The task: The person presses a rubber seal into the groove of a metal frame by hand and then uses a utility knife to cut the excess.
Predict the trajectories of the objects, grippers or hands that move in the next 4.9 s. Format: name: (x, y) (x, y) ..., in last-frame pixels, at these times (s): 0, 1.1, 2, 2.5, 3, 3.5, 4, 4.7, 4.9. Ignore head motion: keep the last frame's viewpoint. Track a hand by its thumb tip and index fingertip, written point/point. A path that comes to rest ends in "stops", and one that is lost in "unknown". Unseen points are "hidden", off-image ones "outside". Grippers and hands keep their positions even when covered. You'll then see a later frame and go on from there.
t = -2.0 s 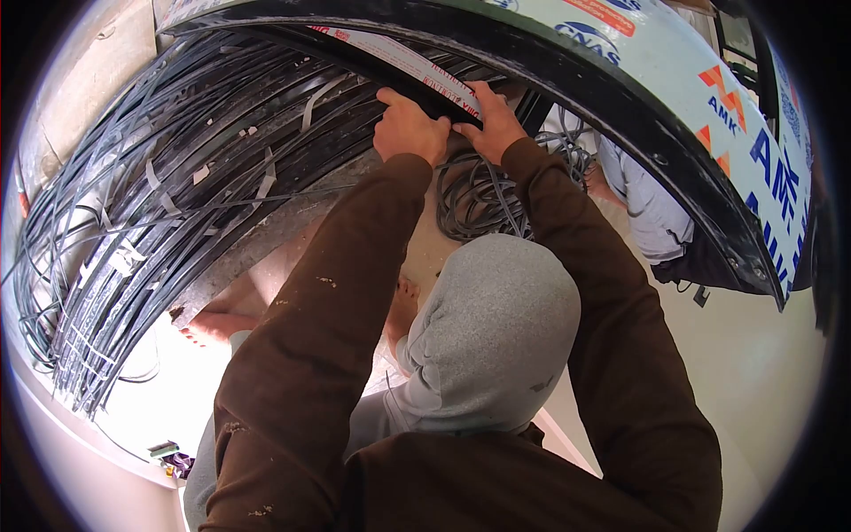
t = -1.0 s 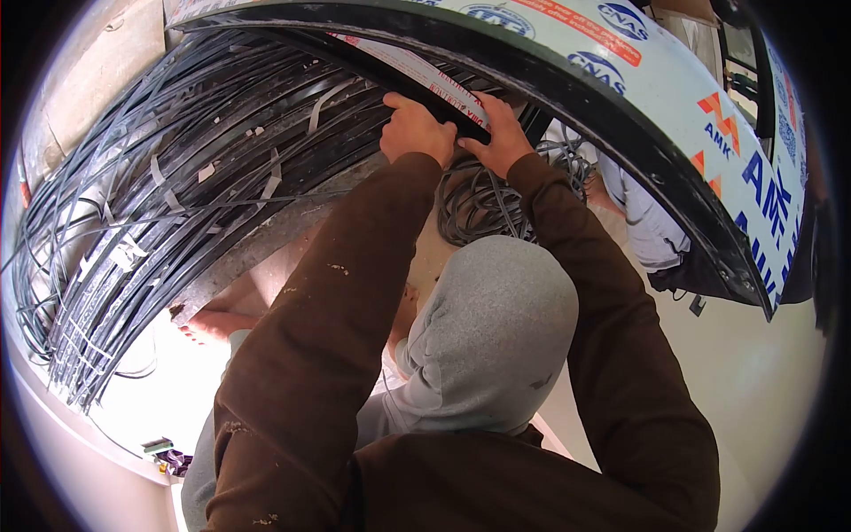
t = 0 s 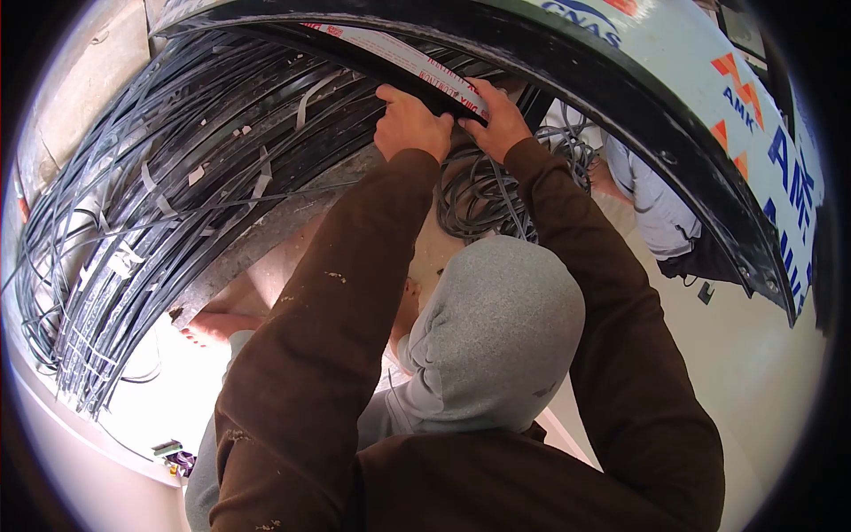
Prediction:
black metal window frame with printed tape: (403, 63) outside outside outside outside outside (433, 72) (440, 73) (440, 73)
long gray rubber seal strip: (499, 189) hidden (632, 231) (632, 231) (562, 229) (538, 199) (543, 191) stops
left hand: (445, 119)/(396, 101) (455, 125)/(417, 111) (457, 113)/(427, 112) (435, 117)/(410, 116) (468, 133)/(438, 138) (460, 128)/(433, 136) (465, 121)/(446, 136) (473, 123)/(453, 124) (471, 124)/(458, 126)
right hand: (468, 122)/(471, 86) (458, 122)/(458, 84) (485, 131)/(483, 87) (497, 146)/(513, 115) (515, 172)/(492, 166) (474, 140)/(461, 137) (487, 142)/(478, 143) stops

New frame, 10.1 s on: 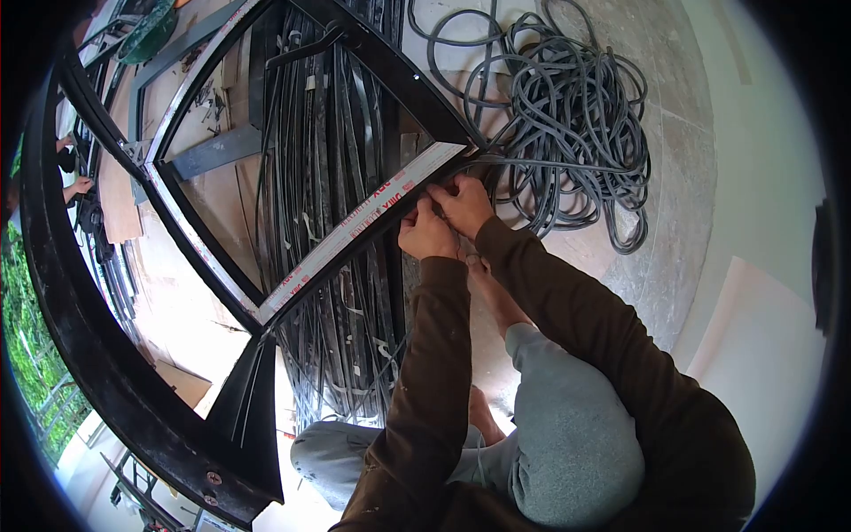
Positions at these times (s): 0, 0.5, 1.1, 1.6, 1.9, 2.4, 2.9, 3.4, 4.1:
left hand: (420, 194)/(422, 196) (420, 194)/(425, 195) (428, 187)/(424, 190) (430, 186)/(429, 190) (428, 187)/(428, 188) (428, 187)/(431, 188) (435, 182)/(435, 186) stops
right hand: (429, 186)/(437, 191) (439, 183)/(441, 190) (440, 175)/(448, 182) (438, 178)/(441, 183) (437, 178)/(441, 181) (441, 175)/(443, 181) (452, 166)/(461, 173) (449, 175)/(455, 173) (448, 172)/(450, 175)

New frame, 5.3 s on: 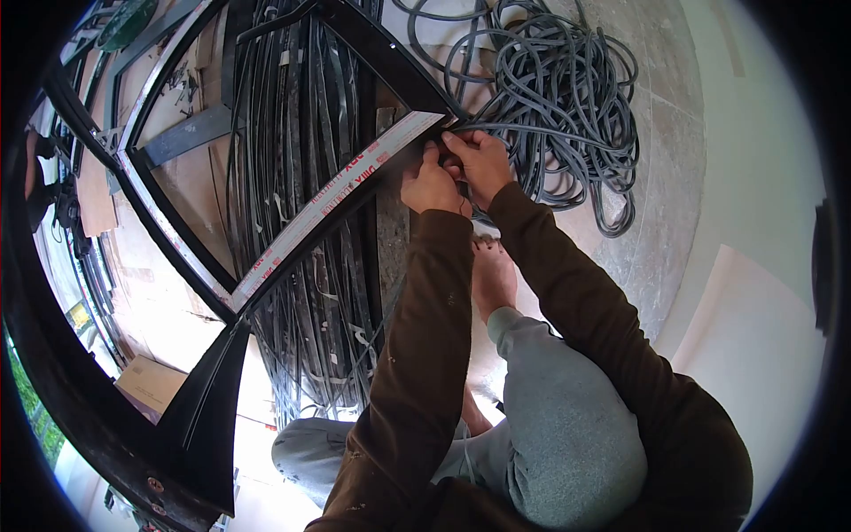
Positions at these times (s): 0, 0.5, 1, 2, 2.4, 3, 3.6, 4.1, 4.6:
left hand: (428, 141)/(431, 146) (424, 141)/(428, 142) (427, 142)/(432, 144) (415, 150)/(426, 148) (415, 152)/(421, 147) (408, 156)/(418, 154) (412, 157)/(419, 158) (408, 155)/(421, 154) (400, 164)/(411, 160)
right hand: (447, 134)/(448, 140) (438, 136)/(449, 141) (438, 138)/(441, 143) (429, 142)/(433, 146) (427, 142)/(433, 147) (421, 145)/(424, 148) (427, 146)/(428, 151) (425, 147)/(426, 149) (415, 153)/(421, 151)

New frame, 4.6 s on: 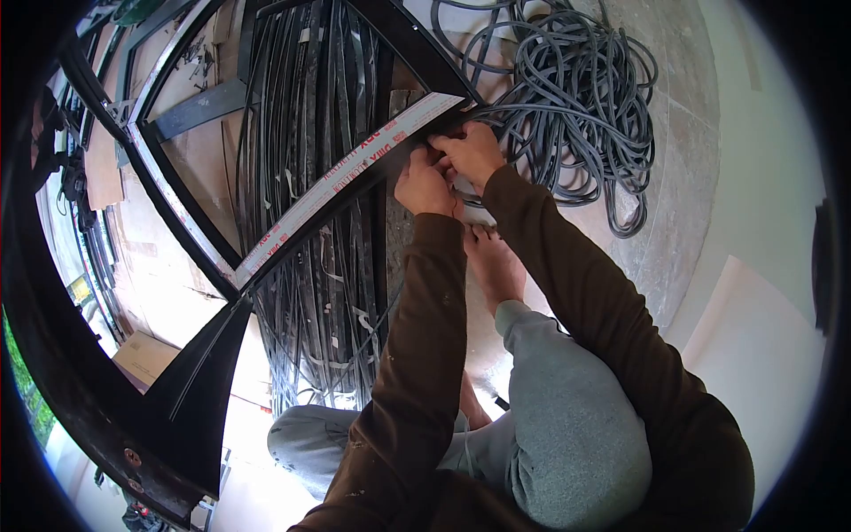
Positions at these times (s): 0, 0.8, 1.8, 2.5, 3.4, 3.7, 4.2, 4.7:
left hand: (416, 146)/(428, 143) (444, 131)/(449, 133) (449, 124)/(456, 127) (449, 123)/(452, 125) (459, 115)/(467, 118) stops
right hand: (432, 136)/(438, 135) (465, 120)/(467, 126) (463, 118)/(465, 121) (458, 113)/(464, 118) (473, 109)/(472, 118) (471, 107)/(470, 115) (479, 105)/(474, 117) (476, 103)/(475, 111)

